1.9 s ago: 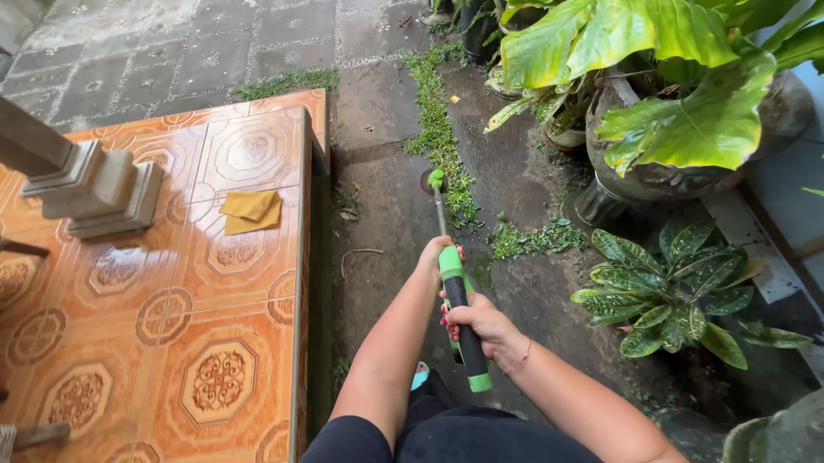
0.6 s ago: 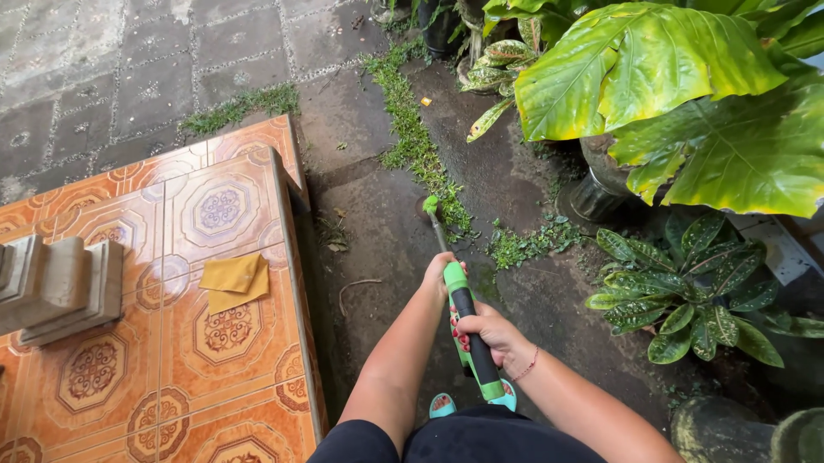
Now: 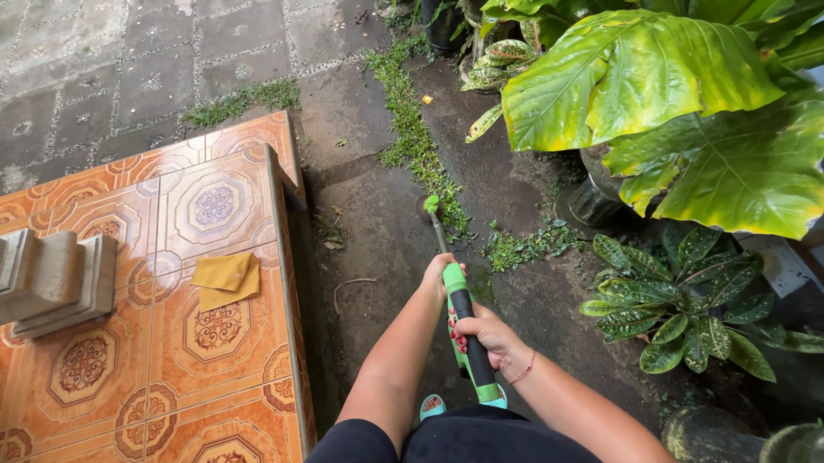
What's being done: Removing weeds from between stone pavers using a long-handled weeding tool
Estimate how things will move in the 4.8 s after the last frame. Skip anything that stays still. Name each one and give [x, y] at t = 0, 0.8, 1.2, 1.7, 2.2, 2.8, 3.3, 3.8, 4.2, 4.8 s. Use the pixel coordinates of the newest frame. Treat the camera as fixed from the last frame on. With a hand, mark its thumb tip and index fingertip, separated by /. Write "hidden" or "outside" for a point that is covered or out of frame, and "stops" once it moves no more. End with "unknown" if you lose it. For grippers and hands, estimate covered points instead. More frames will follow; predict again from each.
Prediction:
green and black long-handled weeding tool: [453, 278] [467, 276] [471, 275] [468, 278] [456, 278] [446, 262] [411, 221] [378, 177] [383, 163] [395, 156]
left hand: [458, 263]/[456, 262] [472, 263]/[469, 260] [475, 263]/[472, 261] [474, 264]/[470, 261] [462, 264]/[461, 260] [450, 246]/[449, 244] [419, 211]/[418, 208] [388, 173]/[389, 172] [393, 163]/[392, 162] [403, 157]/[402, 156]
right hand: [451, 335]/[449, 314] [468, 331]/[467, 311] [470, 328]/[469, 309] [468, 332]/[466, 312] [456, 335]/[454, 317] [454, 317]/[447, 297] [417, 263]/[412, 249] [373, 205]/[372, 194] [378, 187]/[376, 176] [393, 174]/[390, 165]

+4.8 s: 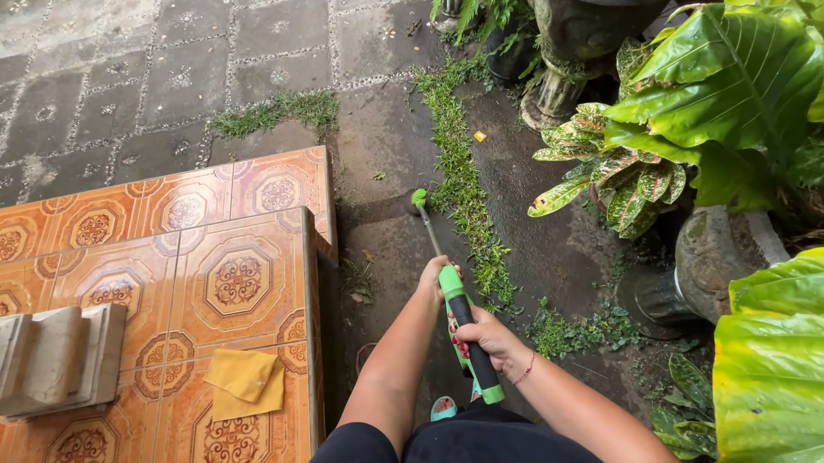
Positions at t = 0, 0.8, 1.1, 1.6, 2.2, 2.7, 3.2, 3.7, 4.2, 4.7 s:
green and black long-handled weeding tool: [451, 282] [471, 280] [464, 279] [452, 276] [464, 276] [480, 272] [493, 266] [498, 269] [474, 276] [472, 284]
left hand: [456, 265]/[454, 262] [474, 264]/[473, 261] [467, 262]/[467, 259] [452, 260]/[451, 257] [466, 260]/[464, 256] [482, 256]/[481, 253] [495, 251]/[495, 248] [501, 253]/[501, 250] [475, 260]/[475, 256] [474, 267]/[474, 263]
right hand: [454, 340]/[449, 320] [476, 338]/[473, 319] [472, 339]/[467, 320] [464, 333]/[457, 315] [477, 333]/[469, 314] [491, 327]/[485, 309] [501, 316]/[498, 300] [503, 322]/[501, 305] [482, 335]/[478, 314] [481, 343]/[476, 322]

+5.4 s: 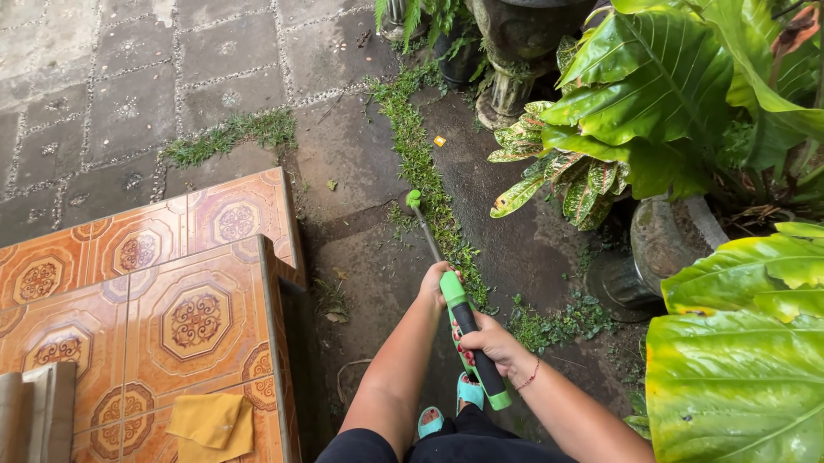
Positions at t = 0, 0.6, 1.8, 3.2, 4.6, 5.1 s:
green and black long-handled weeding tool: [452, 288] [463, 287] [404, 242] [405, 212] [427, 210] [432, 210]
left hand: [456, 269]/[455, 267] [467, 269]/[466, 265] [413, 228]/[411, 223] [414, 205]/[413, 201] [433, 200]/[432, 199] [439, 202]/[438, 199]
right hand: [460, 347]/[454, 327] [470, 344]/[466, 325] [407, 293]/[402, 277] [403, 252]/[400, 236] [429, 249]/[427, 235] [432, 247]/[429, 232]

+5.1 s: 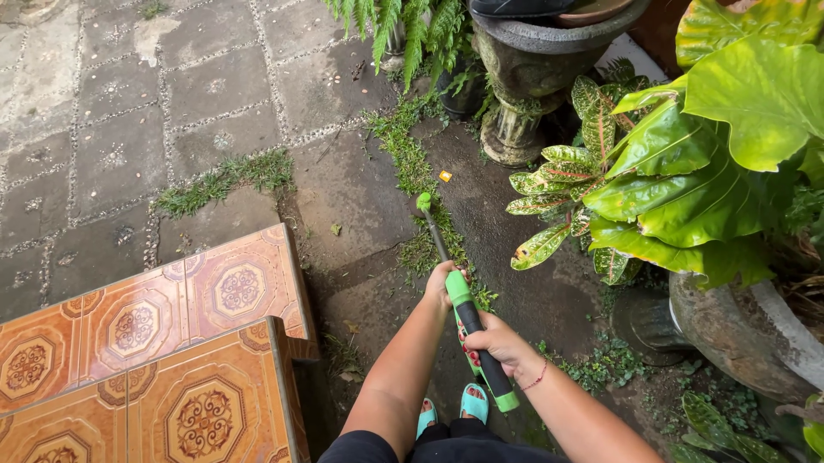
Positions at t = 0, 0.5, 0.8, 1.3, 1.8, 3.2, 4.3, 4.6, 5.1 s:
green and black long-handled weeding tool: [457, 288] [440, 289] [437, 292] [444, 303] [454, 303] [435, 275] [416, 244] [420, 244] [424, 241]
left hand: [460, 270]/[459, 265] [442, 269]/[441, 265] [440, 274]/[437, 270] [447, 283]/[444, 279] [457, 284]/[455, 279] [437, 255]/[434, 252] [422, 232]/[419, 229] [426, 232]/[424, 229] [429, 229]/[427, 226]
right hand: [466, 345]/[461, 326] [450, 350]/[445, 329] [449, 353]/[443, 332] [453, 364]/[448, 345] [463, 365]/[459, 345] [450, 333]/[443, 313] [424, 293]/[419, 277] [427, 292]/[422, 276] [431, 287]/[426, 270]

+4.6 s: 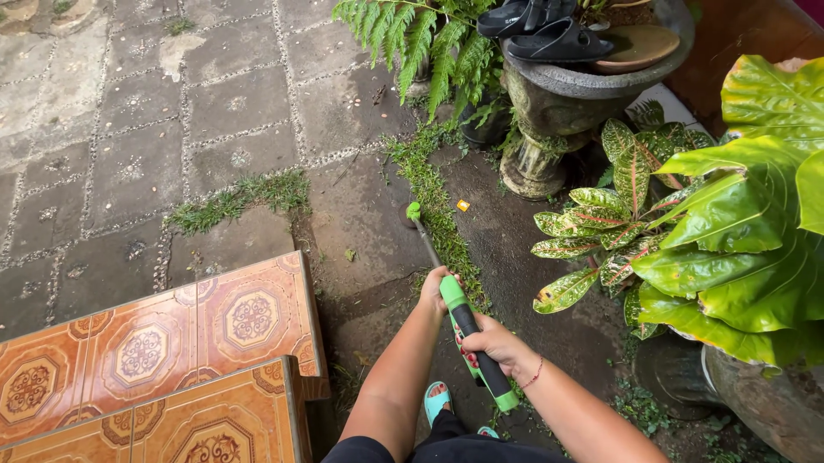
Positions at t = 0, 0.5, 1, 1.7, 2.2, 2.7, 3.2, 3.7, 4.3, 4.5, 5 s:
green and black long-handled weeding tool: [452, 292] [457, 289] [458, 291] [463, 297] [467, 300] [473, 303] [474, 305] [477, 299] [472, 309] [472, 315] [482, 322]
left hand: [455, 275]/[453, 271] [459, 273]/[456, 269] [459, 275]/[457, 271] [466, 279]/[463, 275] [469, 283]/[466, 280] [473, 286]/[471, 282] [474, 287]/[472, 282] [480, 282]/[478, 278] [472, 290]/[469, 286] [473, 295]/[470, 290] [483, 302]/[479, 296]
right hand: [464, 350]/[458, 332] [468, 345]/[462, 325] [468, 347]/[462, 328] [473, 355]/[468, 334] [477, 358]/[473, 339] [482, 363]/[478, 345] [485, 365]/[478, 345] [487, 358]/[482, 338] [483, 372]/[477, 349] [485, 379]/[478, 357] [493, 387]/[488, 365]

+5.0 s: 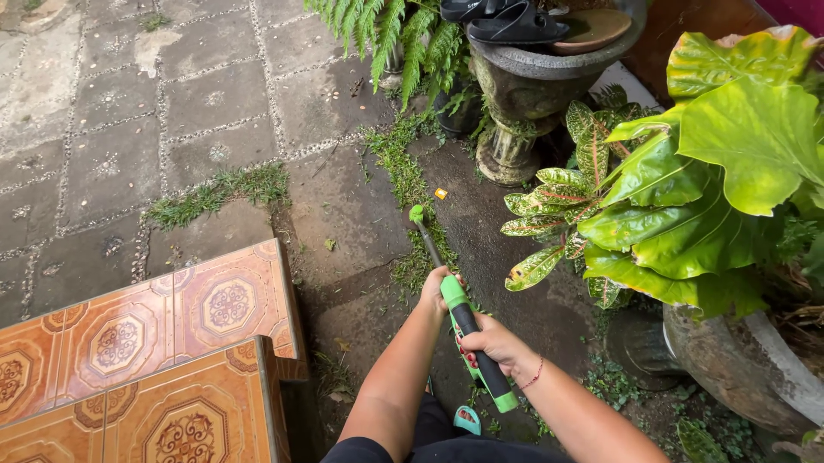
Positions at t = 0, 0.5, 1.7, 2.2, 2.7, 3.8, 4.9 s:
green and black long-handled weeding tool: [453, 292] [444, 285] [401, 250] [418, 241] [429, 240] [423, 239] [440, 232]
left hand: [456, 275]/[453, 271] [449, 269]/[446, 265] [408, 239]/[406, 235] [423, 233]/[421, 229] [432, 230]/[430, 227] [425, 231]/[422, 227] [441, 224]/[439, 220]
right hand: [460, 347]/[456, 328] [450, 340]/[445, 321] [405, 291]/[400, 278] [424, 281]/[419, 266] [438, 280]/[432, 264] [437, 279]/[428, 265] [449, 268]/[443, 254]

